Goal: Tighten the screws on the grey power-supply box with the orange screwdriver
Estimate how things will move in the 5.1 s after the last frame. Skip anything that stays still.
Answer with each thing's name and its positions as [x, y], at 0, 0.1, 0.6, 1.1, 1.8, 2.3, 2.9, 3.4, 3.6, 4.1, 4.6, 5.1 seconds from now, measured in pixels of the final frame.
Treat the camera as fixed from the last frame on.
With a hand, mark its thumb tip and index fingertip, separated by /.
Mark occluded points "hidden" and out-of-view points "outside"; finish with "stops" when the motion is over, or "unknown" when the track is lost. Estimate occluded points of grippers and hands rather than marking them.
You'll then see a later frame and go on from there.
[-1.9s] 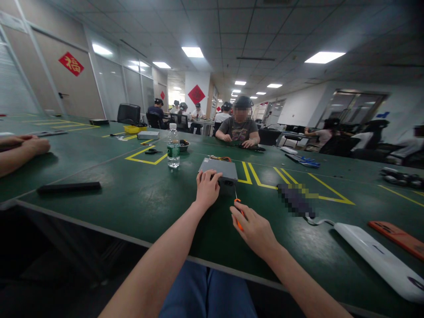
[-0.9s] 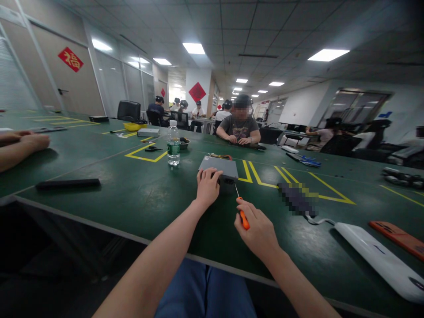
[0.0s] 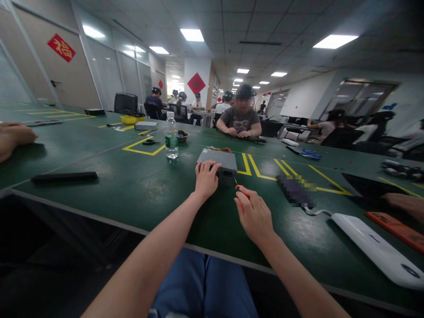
orange and black screwdriver: [238, 192] [239, 191] [242, 191] [238, 190] [237, 190] [235, 190] [229, 189] [229, 190] [229, 190] [230, 189] [220, 194] [221, 189]
right hand: [238, 201]/[235, 194] [239, 201]/[237, 196] [240, 200]/[240, 193] [237, 201]/[235, 195] [234, 195]/[236, 189] [232, 192]/[233, 194] [226, 197]/[226, 197] [227, 196]/[226, 196] [227, 196]/[226, 196] [227, 195]/[226, 195] [214, 204]/[216, 195] [218, 205]/[214, 193]

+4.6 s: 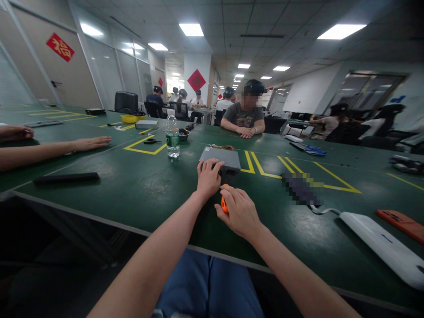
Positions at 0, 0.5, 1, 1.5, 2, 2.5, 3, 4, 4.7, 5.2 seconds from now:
orange and black screwdriver: [223, 194] [224, 190] [224, 189] [226, 189] [232, 184] [234, 188] [232, 189] [227, 189] [230, 189] [236, 184]
right hand: [218, 204]/[219, 195] [222, 206]/[217, 194] [217, 207]/[221, 199] [223, 203]/[221, 199] [234, 206]/[231, 203] [237, 206]/[234, 200] [230, 209]/[231, 199] [224, 209]/[221, 195] [225, 209]/[222, 195] [234, 198]/[233, 192]

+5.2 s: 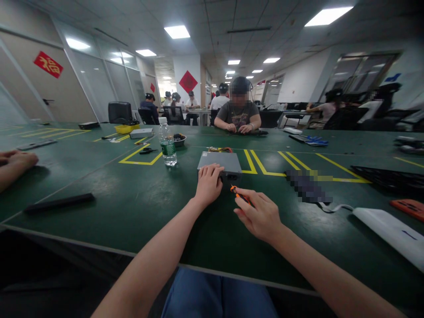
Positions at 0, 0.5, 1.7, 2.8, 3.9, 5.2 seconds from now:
orange and black screwdriver: [237, 193] [234, 194] [238, 199] [251, 200] [244, 198] [247, 195]
right hand: [236, 209]/[235, 202] [231, 208]/[231, 204] [235, 205]/[240, 207] [250, 203]/[254, 205] [242, 216]/[242, 208] [248, 209]/[246, 204]

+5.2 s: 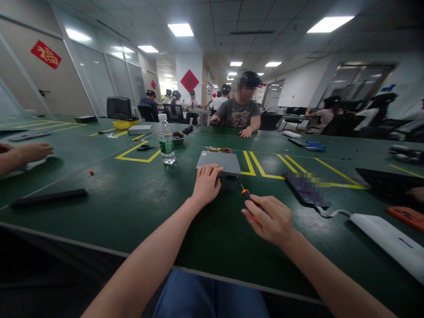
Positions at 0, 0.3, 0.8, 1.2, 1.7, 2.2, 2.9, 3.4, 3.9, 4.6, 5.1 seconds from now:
orange and black screwdriver: [247, 197] [247, 196] [249, 197] [249, 199] [241, 205] [246, 203] [246, 202] [249, 200] [238, 200] [235, 198] [231, 196]
right hand: [247, 211]/[245, 206] [244, 215]/[246, 202] [248, 208]/[249, 202] [248, 209]/[251, 204] [239, 214]/[239, 212] [241, 213]/[243, 207] [252, 213]/[245, 212] [251, 206]/[256, 212] [242, 206]/[245, 210] [239, 205]/[237, 203] [239, 212]/[228, 203]

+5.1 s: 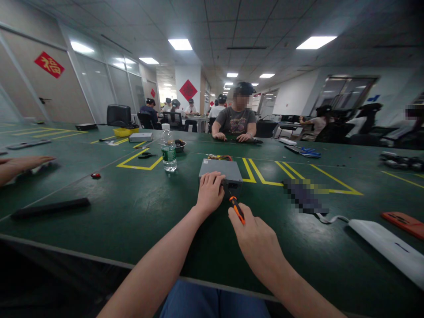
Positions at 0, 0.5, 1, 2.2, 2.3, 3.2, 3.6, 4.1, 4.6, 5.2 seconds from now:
orange and black screwdriver: [235, 204] [234, 203] [233, 208] [232, 210] [229, 209] [231, 211] [232, 210] [230, 210] [227, 211] [230, 212]
right hand: [244, 220]/[232, 211] [236, 216]/[235, 212] [234, 230]/[227, 218] [226, 235]/[227, 222] [228, 234]/[220, 223] [227, 235]/[230, 225] [230, 231]/[228, 221] [228, 234]/[226, 222] [225, 234]/[221, 220] [224, 234]/[228, 224]

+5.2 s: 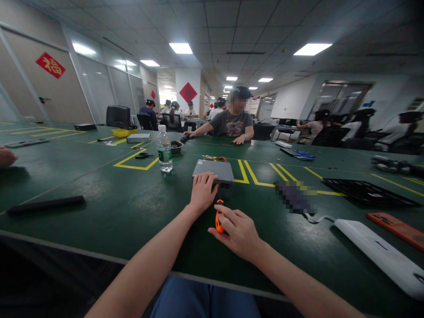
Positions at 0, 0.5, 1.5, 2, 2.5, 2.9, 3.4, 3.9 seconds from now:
orange and black screwdriver: [219, 209] [217, 210] [217, 209] [222, 210] [225, 209] [233, 210] [239, 207] [236, 205]
right hand: [212, 230]/[217, 221] [213, 231]/[212, 220] [212, 232]/[211, 218] [215, 226]/[217, 217] [219, 218]/[224, 218] [231, 217]/[232, 219] [238, 214]/[238, 215] [230, 219]/[232, 208]

